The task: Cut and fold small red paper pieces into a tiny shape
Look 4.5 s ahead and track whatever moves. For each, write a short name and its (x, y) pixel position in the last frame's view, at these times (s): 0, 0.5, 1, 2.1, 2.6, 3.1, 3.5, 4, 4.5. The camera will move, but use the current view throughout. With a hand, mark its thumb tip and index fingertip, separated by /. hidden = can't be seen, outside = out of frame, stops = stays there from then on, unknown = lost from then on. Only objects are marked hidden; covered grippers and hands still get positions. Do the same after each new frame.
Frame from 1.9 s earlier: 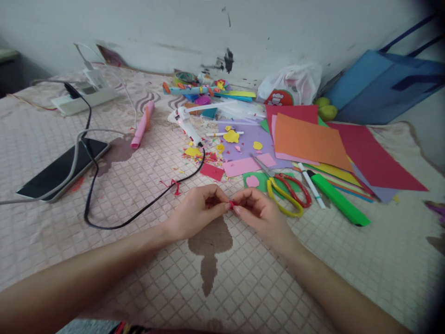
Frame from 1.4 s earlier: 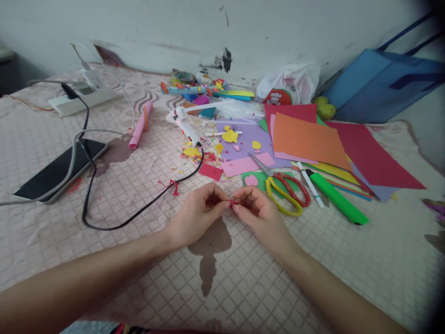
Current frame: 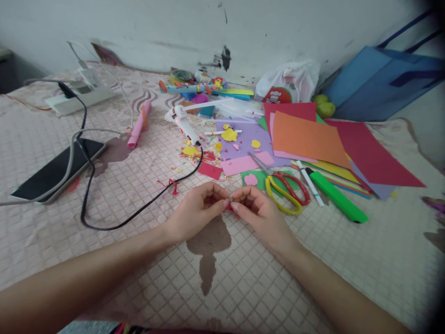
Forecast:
left hand: (232, 203)/(232, 202) (230, 204)/(231, 200) (228, 206)/(229, 197) (226, 206)/(230, 198) (222, 206)/(230, 200) (221, 207)/(230, 203) (225, 207)/(231, 202) (229, 205)/(230, 205) (233, 205)/(230, 201)
right hand: (233, 205)/(233, 200) (234, 206)/(235, 200) (236, 207)/(235, 199) (234, 207)/(229, 206) (237, 205)/(233, 209) (237, 206)/(234, 209) (239, 205)/(235, 206) (239, 204)/(237, 207) (241, 207)/(233, 210)

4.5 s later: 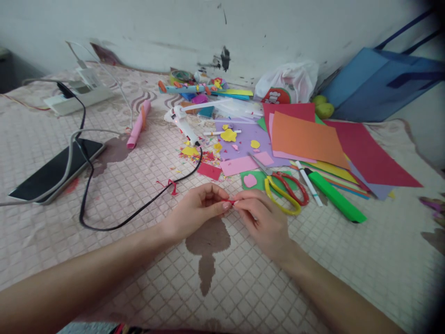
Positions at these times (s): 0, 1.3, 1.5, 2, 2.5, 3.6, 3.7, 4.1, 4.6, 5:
left hand: (232, 206)/(229, 201) (224, 203)/(227, 201) (226, 204)/(231, 205) (226, 204)/(230, 204) (226, 206)/(225, 209) (229, 202)/(227, 208) (229, 201)/(227, 207) (229, 199)/(230, 206) (228, 202)/(232, 200) (230, 202)/(228, 199)
right hand: (240, 207)/(232, 210) (237, 206)/(234, 201) (238, 207)/(236, 200) (238, 208)/(235, 204) (235, 207)/(234, 201) (232, 208)/(230, 200) (233, 208)/(229, 201) (239, 203)/(232, 201) (240, 201)/(235, 204) (233, 205)/(228, 203)

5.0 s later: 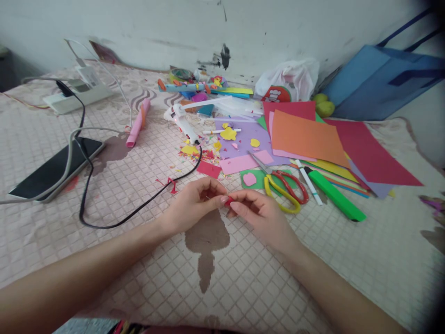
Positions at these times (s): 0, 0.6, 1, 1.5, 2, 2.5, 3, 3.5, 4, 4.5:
tiny folded red paper piece: (229, 201) (229, 202) (228, 204) (229, 208) (229, 214) (227, 212) (230, 200) (229, 206) stops
left hand: (230, 200)/(227, 198) (229, 199)/(226, 197) (229, 199)/(225, 200) (231, 205)/(229, 201) (230, 209)/(231, 204) (228, 207)/(229, 201) (235, 211)/(231, 202) (233, 201)/(227, 209) (232, 197)/(226, 206) (230, 196)/(224, 203)
right hand: (232, 203)/(227, 201) (233, 202)/(229, 199) (230, 207)/(233, 202) (233, 204)/(232, 197) (231, 212)/(233, 218) (230, 208)/(233, 213) (233, 199)/(236, 210) (231, 200)/(235, 212) (231, 202)/(234, 211) (231, 206)/(233, 211)

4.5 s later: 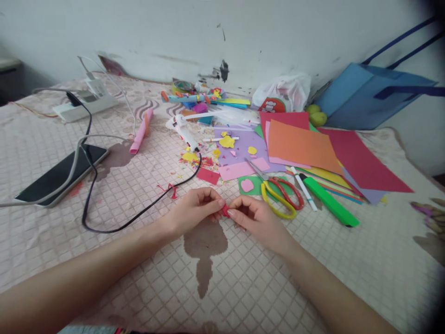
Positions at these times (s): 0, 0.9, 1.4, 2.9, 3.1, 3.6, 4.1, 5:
left hand: (228, 202)/(222, 209) (229, 205)/(225, 200) (229, 205)/(224, 199) (229, 207)/(227, 205) (229, 209)/(229, 207) (230, 208)/(228, 206) (229, 209)/(226, 203) (231, 209)/(228, 208)

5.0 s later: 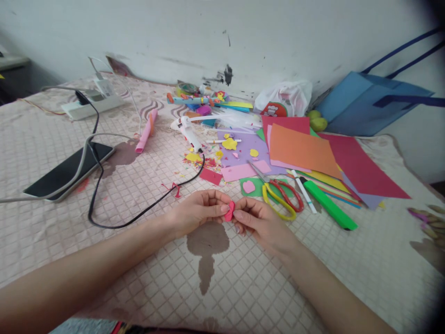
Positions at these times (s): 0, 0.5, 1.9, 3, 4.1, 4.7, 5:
tiny folded red paper piece: (229, 211) (230, 210) (228, 213) (233, 207) (229, 216) (241, 149) (240, 148)
left hand: (234, 208)/(231, 208) (233, 209)/(228, 202) (233, 209)/(228, 201) (228, 198)/(228, 206) (230, 209)/(225, 216) (227, 218)/(230, 220) (224, 218)/(229, 221)
right hand: (234, 213)/(235, 217) (234, 208)/(234, 215) (240, 215)/(228, 217) (241, 207)/(238, 212) (231, 212)/(232, 219) (241, 143)/(241, 140) (240, 143)/(241, 140)

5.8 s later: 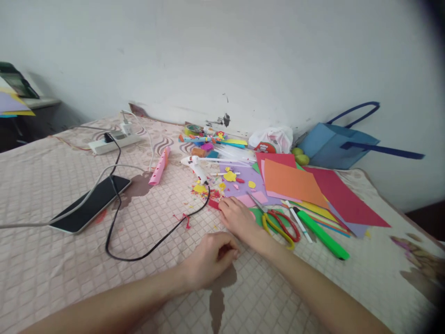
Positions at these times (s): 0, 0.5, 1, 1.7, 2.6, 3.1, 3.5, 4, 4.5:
small red paper rectangle: (215, 204) (227, 227) (236, 228) (237, 238) (234, 240) (233, 236) stops
left hand: (235, 254)/(239, 261) (228, 219)/(224, 225) (222, 237)/(232, 221) (235, 238)/(232, 239) (235, 239)/(230, 230) (238, 246)/(233, 236) (235, 237)/(228, 239) (236, 238)/(229, 239) (237, 244)/(231, 242)
right hand: (224, 211)/(217, 212) (242, 231)/(232, 228) (240, 225)/(242, 211) (235, 231)/(238, 236) (234, 231)/(234, 240) (237, 228)/(238, 237) (238, 228)/(237, 239) (234, 233)/(236, 238) (232, 241)/(236, 240)

